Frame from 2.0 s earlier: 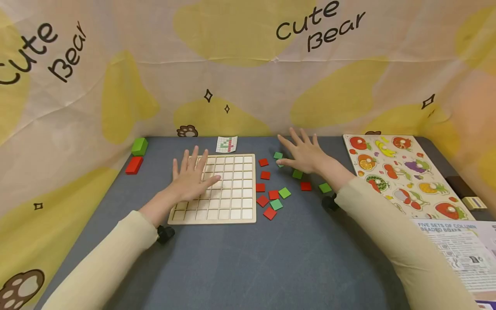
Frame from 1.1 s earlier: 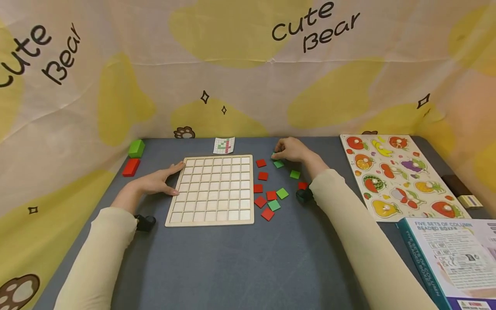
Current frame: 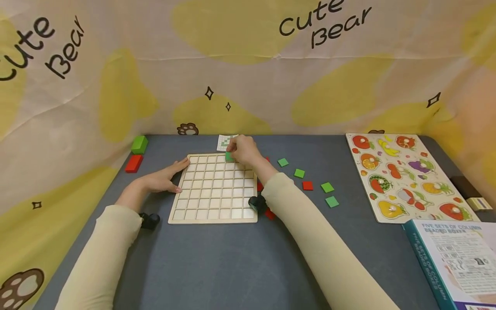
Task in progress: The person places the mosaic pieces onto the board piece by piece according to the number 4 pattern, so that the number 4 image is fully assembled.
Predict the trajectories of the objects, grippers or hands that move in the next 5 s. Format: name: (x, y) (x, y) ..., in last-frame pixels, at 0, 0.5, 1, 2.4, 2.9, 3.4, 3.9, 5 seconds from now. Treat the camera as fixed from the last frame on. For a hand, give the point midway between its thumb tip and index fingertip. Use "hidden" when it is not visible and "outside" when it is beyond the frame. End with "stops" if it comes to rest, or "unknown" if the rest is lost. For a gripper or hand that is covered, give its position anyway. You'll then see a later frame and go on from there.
dark green square tile: (283, 162) (283, 162) hidden (256, 152) (220, 163) stops
light green square tile: (299, 173) (299, 173) (299, 173) (299, 173) (299, 173) (299, 173) (299, 173) (278, 163)
right hand: (227, 154) (228, 157) (246, 152) (252, 152) (218, 160) (218, 165) (268, 159) (274, 162)

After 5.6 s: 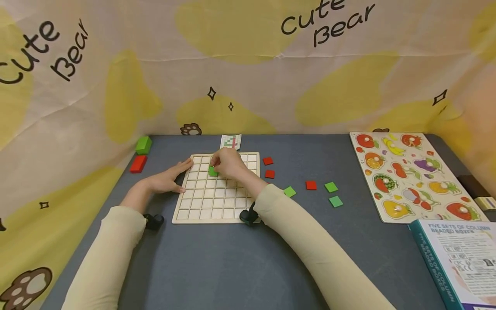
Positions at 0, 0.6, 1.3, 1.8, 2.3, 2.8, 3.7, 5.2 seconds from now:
light green square tile: (289, 192) (289, 192) (289, 192) (289, 192) (289, 192) (292, 190) (207, 177) (201, 183)
right hand: (210, 168) (209, 170) (208, 173) (262, 169) (289, 187) (289, 191) (204, 173) (271, 172)

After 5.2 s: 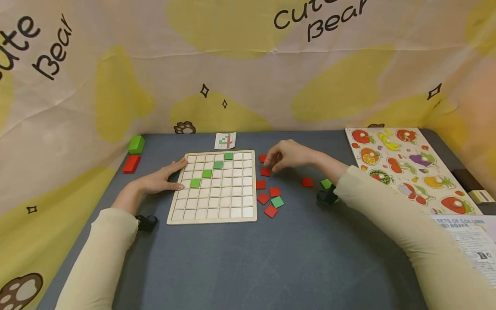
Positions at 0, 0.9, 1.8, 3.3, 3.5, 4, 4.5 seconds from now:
dark green square tile: (277, 201) (278, 202) (197, 186) (193, 193) stops
light green square tile: (326, 183) (326, 183) (326, 183) (326, 183) (326, 183) (328, 183) (288, 169)
right hand: (266, 170) (277, 203) (194, 184) (278, 186) (304, 179) (325, 185) (285, 170)

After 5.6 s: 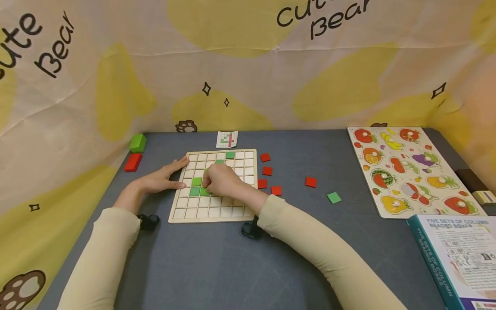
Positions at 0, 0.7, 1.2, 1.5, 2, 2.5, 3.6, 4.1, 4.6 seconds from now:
dark green square tile: (334, 197) (334, 197) (334, 197) (334, 197) (320, 194) (239, 184) (216, 190) stops
right hand: (201, 189) (256, 182) (323, 188) (332, 197) (317, 192) (236, 184) (229, 170) (264, 155) (265, 156)

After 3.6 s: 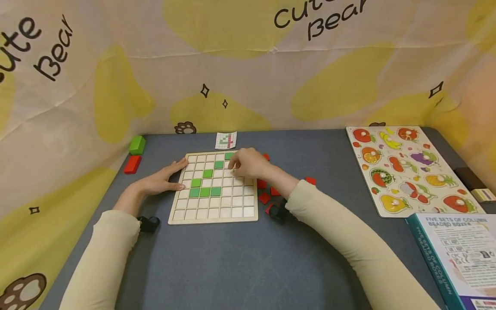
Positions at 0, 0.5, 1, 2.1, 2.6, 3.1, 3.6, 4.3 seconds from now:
red square tile: (266, 157) (266, 157) (267, 156) (228, 164) stops
red square tile: (266, 171) (266, 171) (266, 171) (266, 171) (266, 171) (266, 171) (263, 162) (228, 171)
right hand: (228, 171) (263, 155) (264, 157) (226, 163) (253, 157) (264, 170) (260, 162) (225, 169)

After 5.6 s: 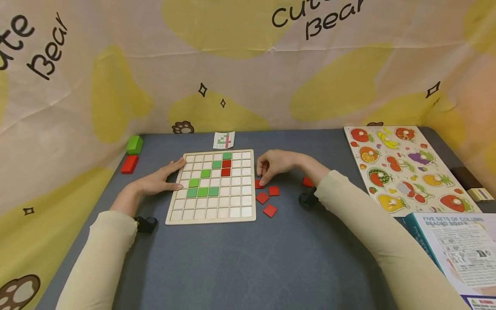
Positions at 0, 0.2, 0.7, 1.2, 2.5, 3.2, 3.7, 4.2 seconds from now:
red square tile: (259, 184) (258, 183) (253, 175) (226, 178) stops
red square tile: (262, 198) (262, 198) (262, 198) (262, 198) (262, 198) (241, 182) (224, 191) (224, 191)
right hand: (257, 180) (257, 183) (250, 175) (223, 174) (260, 197) (238, 181) (222, 187) (239, 186)

